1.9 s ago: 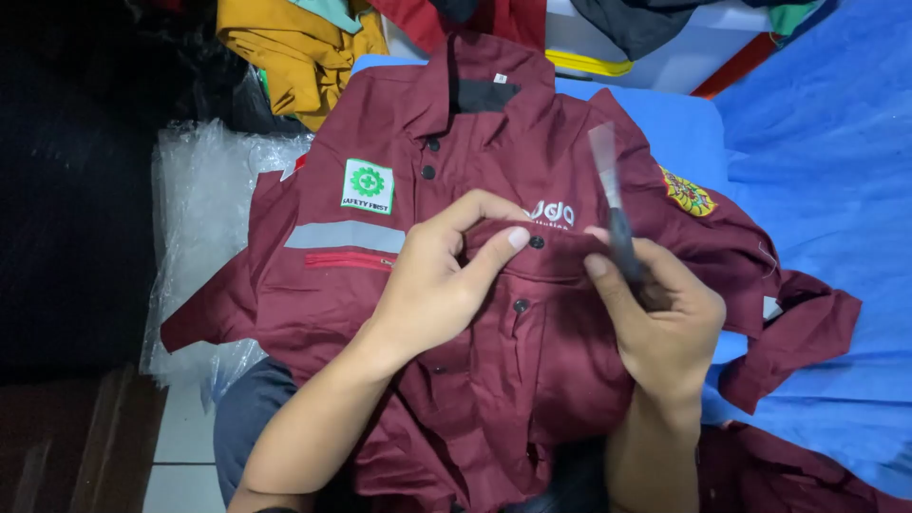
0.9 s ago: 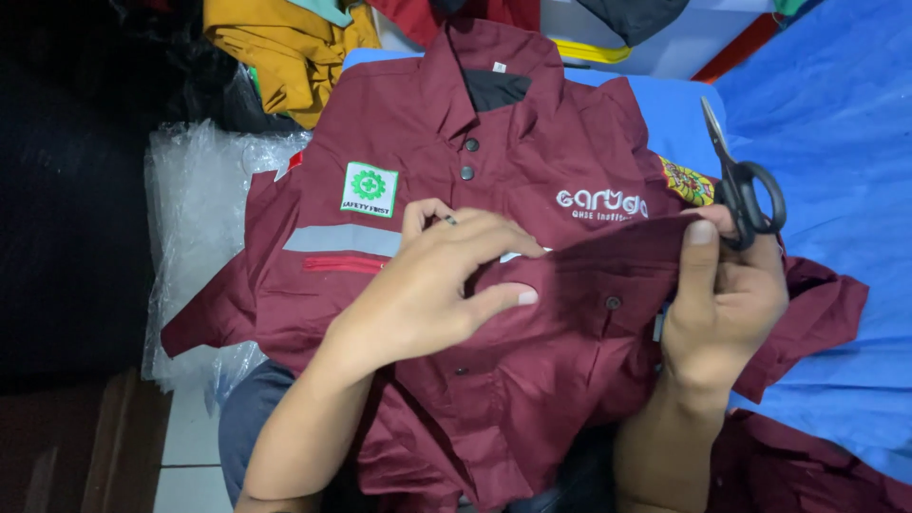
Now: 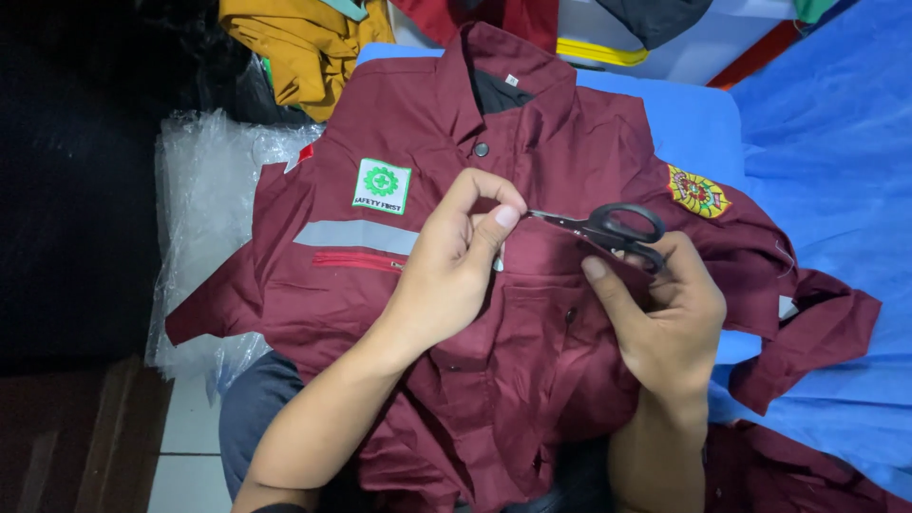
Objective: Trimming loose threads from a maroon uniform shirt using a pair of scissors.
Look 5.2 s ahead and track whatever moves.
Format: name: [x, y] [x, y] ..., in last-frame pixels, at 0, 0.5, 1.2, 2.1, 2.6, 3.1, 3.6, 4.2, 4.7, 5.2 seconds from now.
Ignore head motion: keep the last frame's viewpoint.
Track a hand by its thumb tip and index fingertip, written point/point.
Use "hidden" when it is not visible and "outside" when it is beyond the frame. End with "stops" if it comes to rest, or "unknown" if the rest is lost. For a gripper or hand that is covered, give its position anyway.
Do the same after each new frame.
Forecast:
black-handled scissors: [598, 229] [611, 203] [605, 203] [677, 191] [736, 232] [676, 248] [657, 205] [620, 224] [563, 245] [562, 258]
left hand: [513, 208]/[517, 218] [550, 263]/[543, 221] [499, 214]/[509, 222] [545, 275]/[527, 267] [536, 256]/[524, 260] [562, 267]/[552, 266] [553, 277]/[548, 277] [546, 261]/[566, 248] [530, 262]/[545, 247] [541, 261]/[548, 234]
right hand: [592, 263]/[622, 259] [612, 242]/[640, 252] [606, 239]/[631, 248] [657, 220]/[688, 250] [727, 250]/[736, 270] [656, 281]/[673, 291] [628, 247]/[613, 219] [632, 265]/[612, 256] [573, 257]/[584, 265] [565, 302]/[573, 270]

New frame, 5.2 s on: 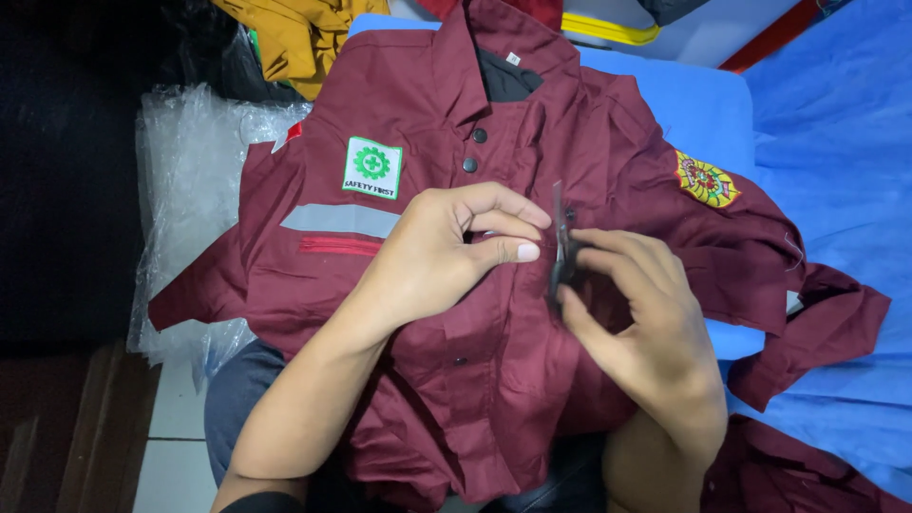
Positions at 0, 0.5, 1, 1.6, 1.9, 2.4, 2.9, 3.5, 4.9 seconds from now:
black-handled scissors: [561, 249] [626, 249] [607, 267] [608, 283] [604, 283] [602, 287] [606, 297] [683, 231] [591, 368]
left hand: [539, 253]/[547, 224] [533, 253]/[546, 227] [537, 256]/[552, 223] [535, 257]/[554, 236] [536, 258]/[552, 237] [534, 259]/[552, 238] [534, 258]/[551, 235] [528, 291]/[558, 211] [532, 300]/[537, 300]
right hand: [564, 295]/[573, 263] [631, 282]/[665, 240] [623, 303]/[642, 276] [631, 319]/[650, 305] [627, 318]/[649, 317] [619, 318]/[644, 322] [625, 326]/[640, 323] [672, 273]/[707, 292] [633, 412]/[632, 378]

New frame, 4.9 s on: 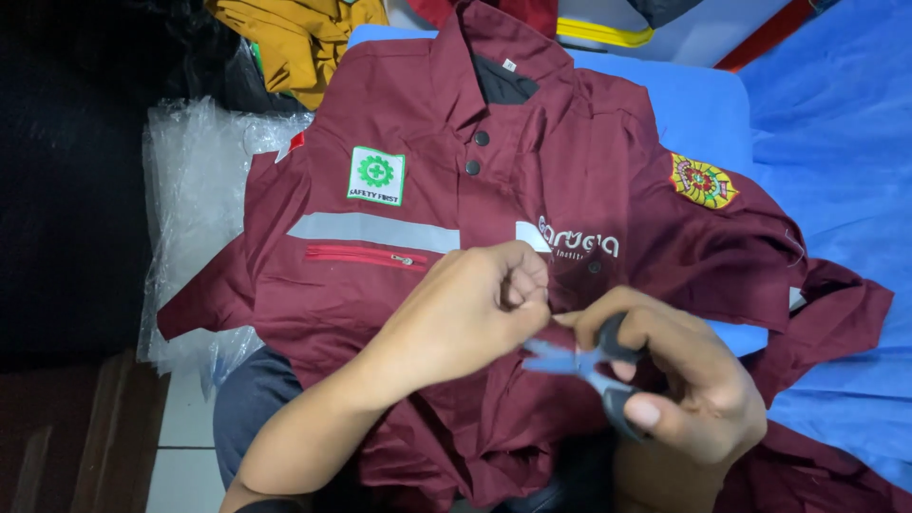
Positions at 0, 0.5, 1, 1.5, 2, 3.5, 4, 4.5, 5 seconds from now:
black-handled scissors: [591, 368] [633, 295] [619, 290] [614, 289] [628, 294] [595, 341] [594, 342] [592, 336] [581, 332]
left hand: [533, 302]/[537, 302] [557, 283]/[575, 265] [559, 298]/[518, 304] [547, 314]/[528, 310] [550, 318]/[533, 304] [536, 276]/[547, 271] [531, 270]/[542, 264] [517, 262]/[519, 278] [489, 258]/[513, 287]
right hand: [634, 410]/[632, 377] [690, 330]/[652, 327] [662, 311]/[627, 318] [605, 330]/[630, 323] [623, 337]/[658, 326] [611, 390]/[648, 373] [607, 391]/[647, 375] [607, 387]/[651, 381] [595, 379]/[650, 381]

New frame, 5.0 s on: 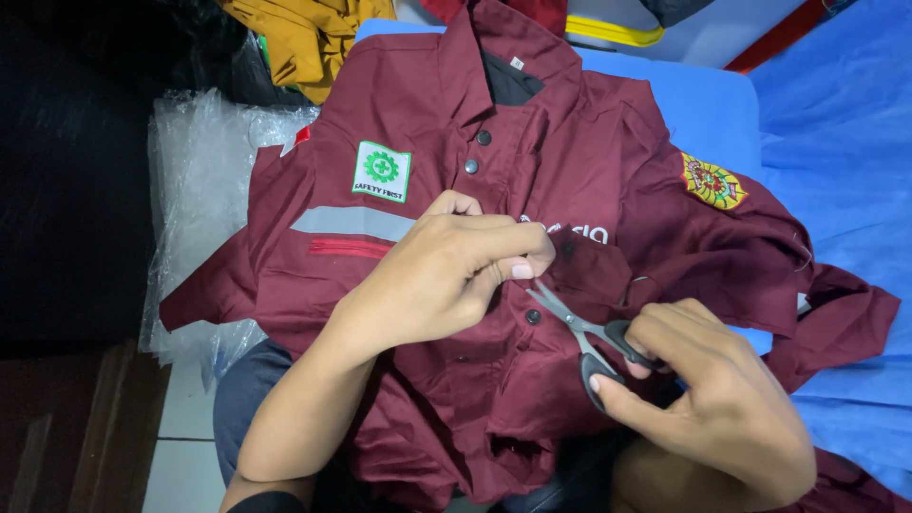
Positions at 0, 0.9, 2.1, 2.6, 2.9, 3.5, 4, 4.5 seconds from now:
black-handled scissors: [584, 331] [583, 328] [608, 238] [603, 247] [605, 236] [606, 237] [593, 244] [586, 242]
left hand: [493, 253]/[518, 283] [515, 258]/[535, 287] [528, 288]/[505, 271] [563, 293]/[536, 266] [545, 259]/[544, 275] [545, 268]/[537, 268] [554, 269]/[553, 268] [548, 264]/[527, 263]
right hand: [598, 378]/[653, 381] [594, 369]/[650, 380] [594, 267]/[615, 280] [582, 264]/[606, 276] [585, 257]/[608, 278] [587, 258]/[601, 271] [583, 283]/[594, 286] [578, 284]/[596, 294]

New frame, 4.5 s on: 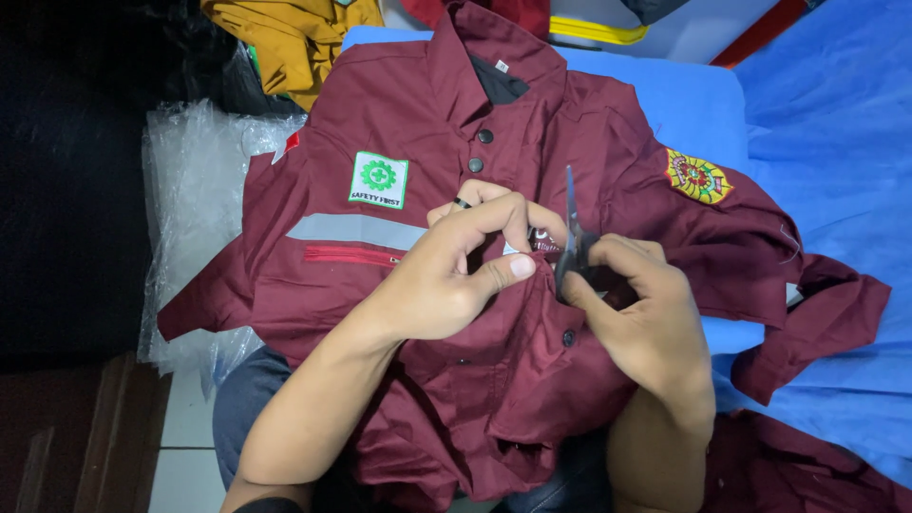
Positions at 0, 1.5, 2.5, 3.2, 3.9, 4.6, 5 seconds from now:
black-handled scissors: [574, 239] [599, 310] [611, 302] [603, 313] [598, 307] [598, 304] [599, 294]
left hand: [535, 262]/[513, 262] [543, 271]/[538, 265] [536, 267]/[537, 268] [537, 267]/[539, 257] [532, 253]/[532, 262] [528, 247]/[517, 267] [521, 248]/[526, 260]
right hand: [568, 281]/[585, 290] [610, 351]/[654, 360] [624, 332]/[659, 357] [620, 355]/[659, 361] [618, 333]/[655, 344] [618, 327]/[652, 343] [618, 329]/[652, 334]

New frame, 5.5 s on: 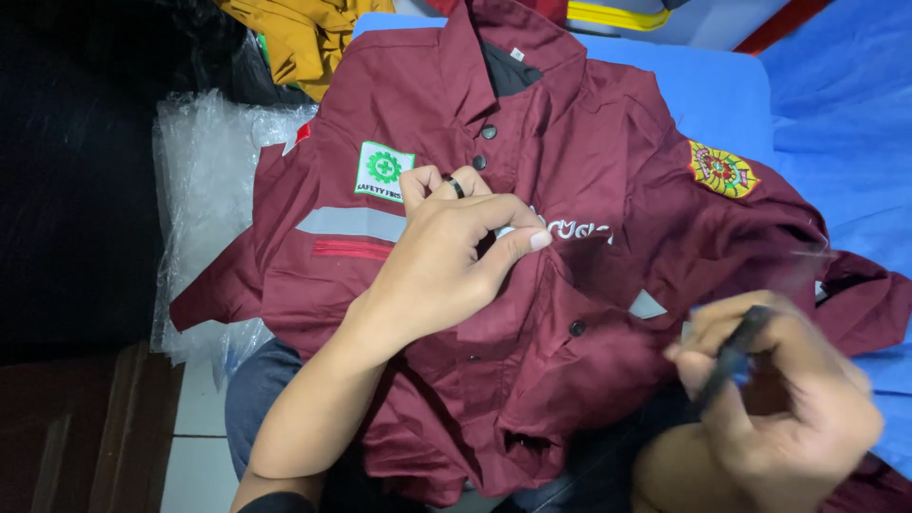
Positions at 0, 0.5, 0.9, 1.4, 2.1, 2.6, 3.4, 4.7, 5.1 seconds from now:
black-handled scissors: [734, 349] [549, 259] [605, 255] [611, 241] [595, 271] [594, 261] [586, 254] [592, 324] [598, 320]
left hand: [547, 237]/[543, 249] [534, 234]/[537, 251] [535, 233]/[538, 232] [558, 287]/[543, 246] [538, 255]/[560, 248] [532, 252]/[539, 255] [529, 254]/[527, 266] [531, 264]/[531, 271] [525, 264]/[530, 269]
right hand: [682, 341]/[704, 360] [547, 295]/[565, 298] [568, 281]/[581, 272] [567, 273]/[587, 261] [562, 285]/[578, 267] [561, 279]/[581, 271] [556, 280]/[569, 267] [607, 368]/[660, 373] [609, 362]/[664, 377]

